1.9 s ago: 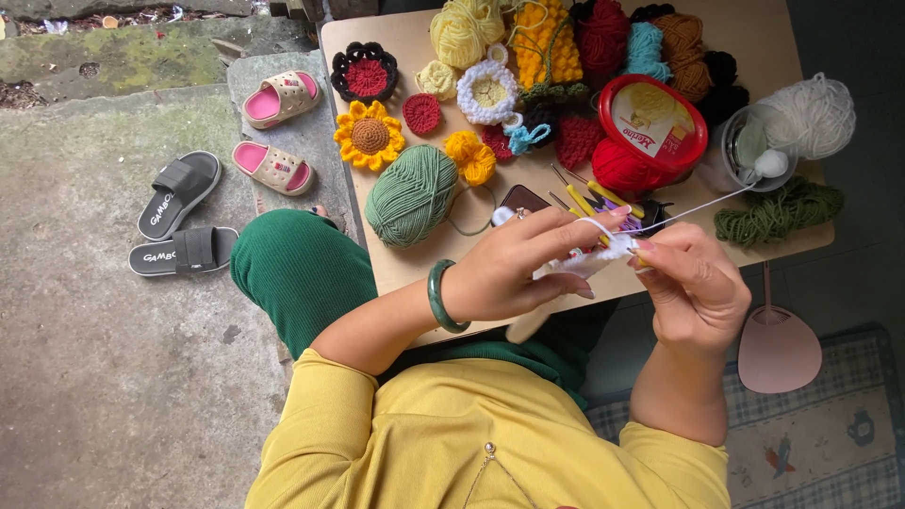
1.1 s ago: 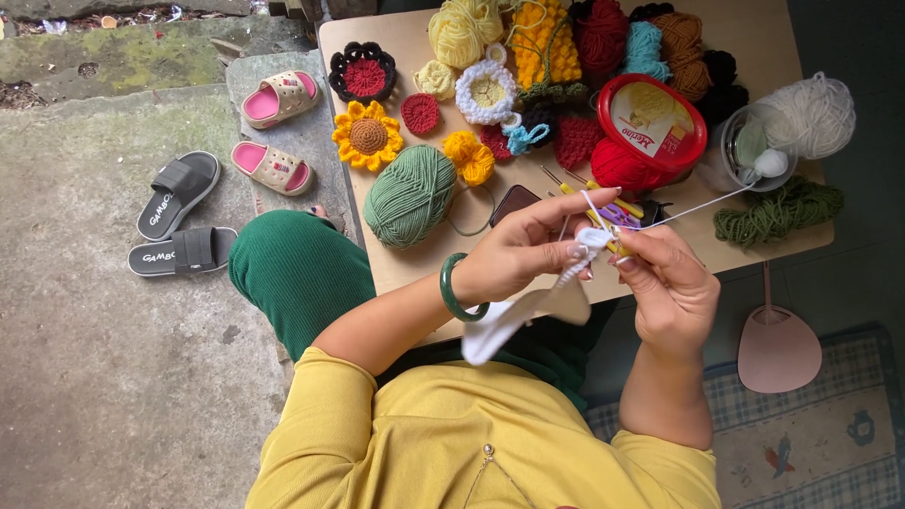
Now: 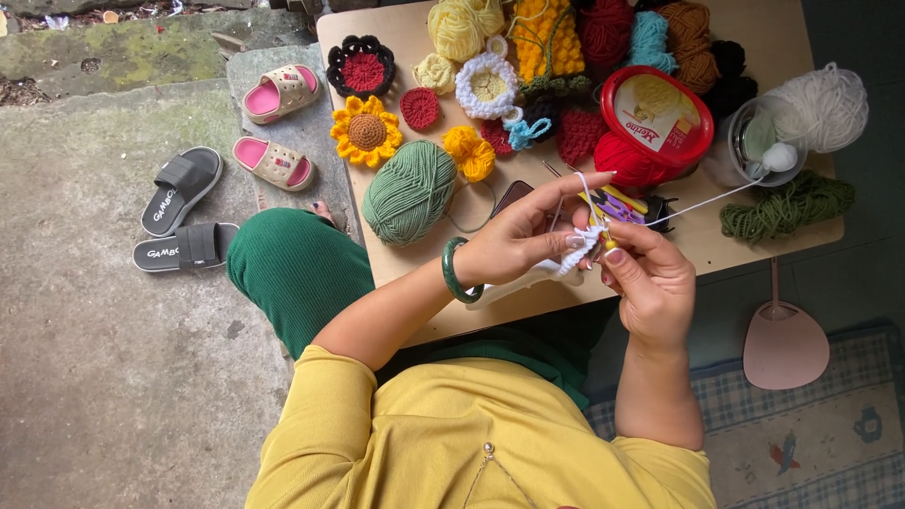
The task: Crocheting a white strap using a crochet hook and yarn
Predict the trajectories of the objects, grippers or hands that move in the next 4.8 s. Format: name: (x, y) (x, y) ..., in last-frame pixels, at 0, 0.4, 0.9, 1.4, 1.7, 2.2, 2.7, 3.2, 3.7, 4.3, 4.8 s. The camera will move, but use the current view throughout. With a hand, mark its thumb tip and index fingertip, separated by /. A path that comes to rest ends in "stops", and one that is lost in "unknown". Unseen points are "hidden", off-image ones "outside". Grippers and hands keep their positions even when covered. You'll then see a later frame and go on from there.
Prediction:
white crocheted strap: (554, 264) (548, 264) (552, 266) (555, 267) (555, 266) (560, 267) (561, 267) (558, 271) (557, 271) (529, 306) (537, 299)
yellow-handled crochet hook: (609, 243) (610, 247) (620, 261) (634, 278) (636, 279) (633, 280) (626, 276) (623, 275) (617, 273) (596, 279) (619, 262)
left hand: (578, 235)/(600, 172) (569, 228)/(598, 182) (574, 232)/(601, 188) (578, 239)/(601, 192) (578, 235)/(599, 192) (579, 238)/(602, 200) (576, 235)/(599, 199) (575, 236)/(603, 200) (578, 241)/(602, 199) (584, 249)/(600, 198) (578, 256)/(589, 168)
right hand: (611, 252)/(614, 226) (608, 262)/(601, 242) (627, 269)/(596, 252) (632, 276)/(596, 257) (637, 277)/(597, 257) (630, 276)/(594, 256) (619, 274)/(592, 252) (614, 274)/(593, 253) (607, 272)/(596, 252) (600, 272)/(602, 242) (610, 262)/(613, 256)

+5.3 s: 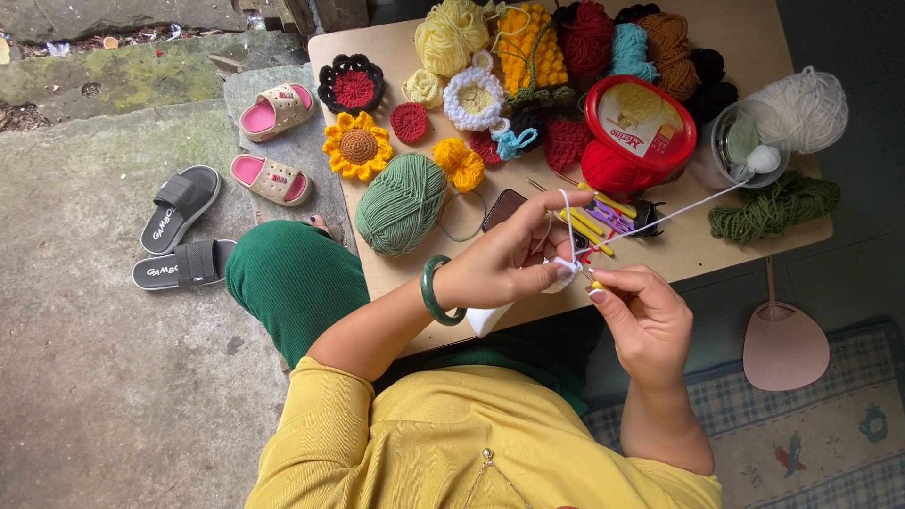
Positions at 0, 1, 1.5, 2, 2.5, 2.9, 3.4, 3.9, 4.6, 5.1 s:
white crocheted strap: (495, 310) (505, 301) (508, 302) (515, 295) (515, 295) (524, 289) (517, 305) (513, 311) (504, 314) (499, 317)
yellow-handled crochet hook: (600, 287) (615, 279) (619, 282) (617, 285) (617, 284) (618, 285) (612, 286) (634, 300) stops
left hand: (567, 274)/(587, 194) (566, 257)/(581, 192) (557, 261)/(585, 203) (552, 260)/(588, 206) (549, 261)/(584, 210) (561, 265)/(589, 207) (570, 280)/(594, 208) (568, 283)/(597, 221) stops
right hand: (591, 291)/(596, 276) (610, 276)/(616, 278) (617, 278)/(621, 277) (617, 280)/(618, 282) (617, 279)/(616, 283) (612, 293)/(618, 272) (605, 296)/(599, 275) (633, 298)/(590, 284) stops

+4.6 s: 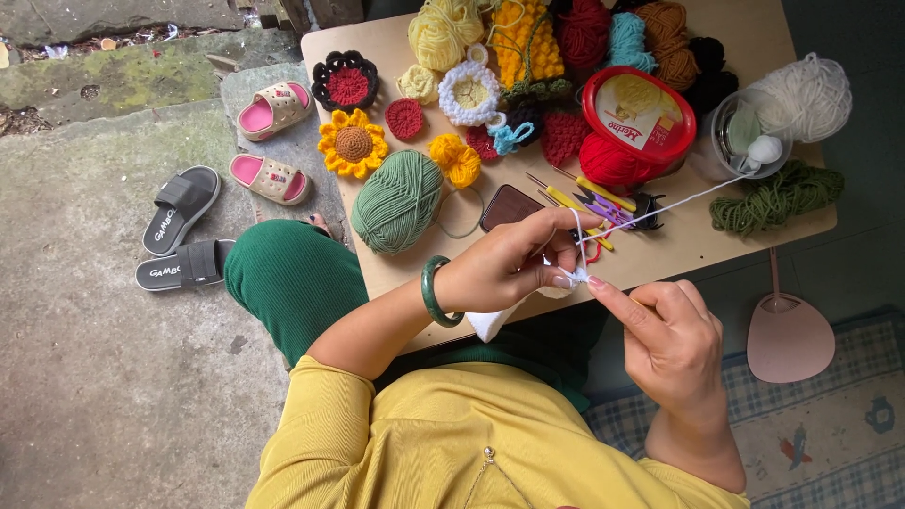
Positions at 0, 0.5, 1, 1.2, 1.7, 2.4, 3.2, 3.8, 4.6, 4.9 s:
white crocheted strap: (501, 314) (496, 317) (515, 310) (522, 308) (533, 301) (506, 310) (507, 317) (508, 309) (509, 306) (516, 313)
yellow-handled crochet hook: (628, 297) (629, 302) (610, 291) (599, 285) (605, 272) (604, 290) (612, 276) (615, 287) stops
left hand: (569, 276)/(594, 219) (571, 280)/(595, 223) (572, 272)/(593, 218) (568, 266)/(593, 221) (579, 270)/(582, 190) (572, 284)/(591, 214) (567, 270)/(582, 206) (557, 271)/(584, 217) (562, 276)/(587, 222) (571, 287)/(593, 226)
right hand: (631, 300)/(591, 286) (630, 302)/(587, 286) (604, 290)/(584, 272) (593, 286)/(590, 256) (596, 269)/(599, 251) (592, 294)/(595, 273) (605, 276)/(608, 265) (606, 285)/(608, 275) (610, 294)/(606, 273) (604, 296)/(595, 271)

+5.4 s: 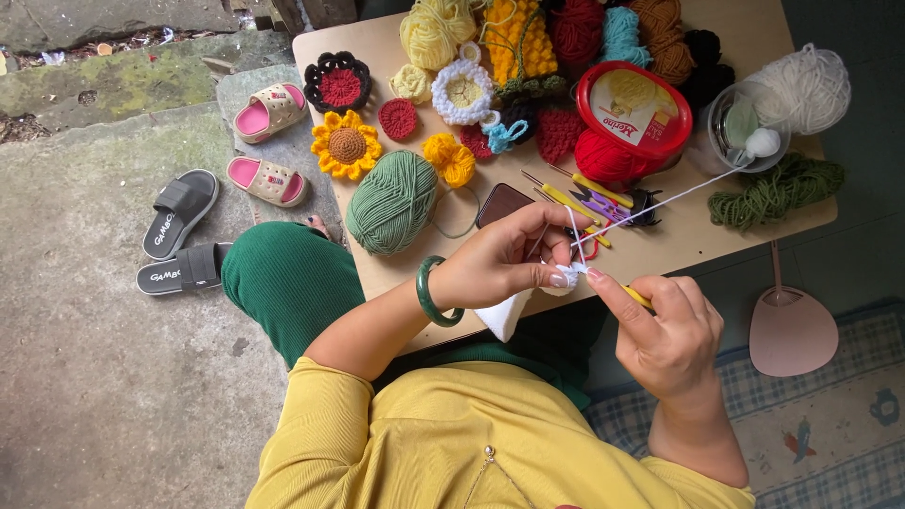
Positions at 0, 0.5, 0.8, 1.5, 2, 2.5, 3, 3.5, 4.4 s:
white crocheted strap: (509, 308) (519, 314) (529, 311) (531, 310) (490, 315) (532, 312) (510, 307) (506, 300) (506, 308)
yellow-handled crochet hook: (632, 293) (629, 295) (624, 292) (606, 271) (605, 287) (599, 279) (612, 275) (615, 285) (612, 284)
left hand: (564, 280)/(584, 222) (578, 279)/(591, 229) (575, 278)/(589, 225) (579, 273)/(582, 206) (572, 275)/(582, 212) (583, 282)/(588, 221) (571, 273)/(584, 218) (560, 269)/(579, 223) (568, 282)/(586, 227)
right hand: (631, 290)/(589, 275) (627, 292)/(589, 271) (618, 288)/(591, 269) (598, 272)/(597, 259) (599, 288)/(595, 271) (600, 286)/(603, 257) (606, 273)/(606, 266) (608, 284)/(607, 275) (606, 289)/(602, 266)

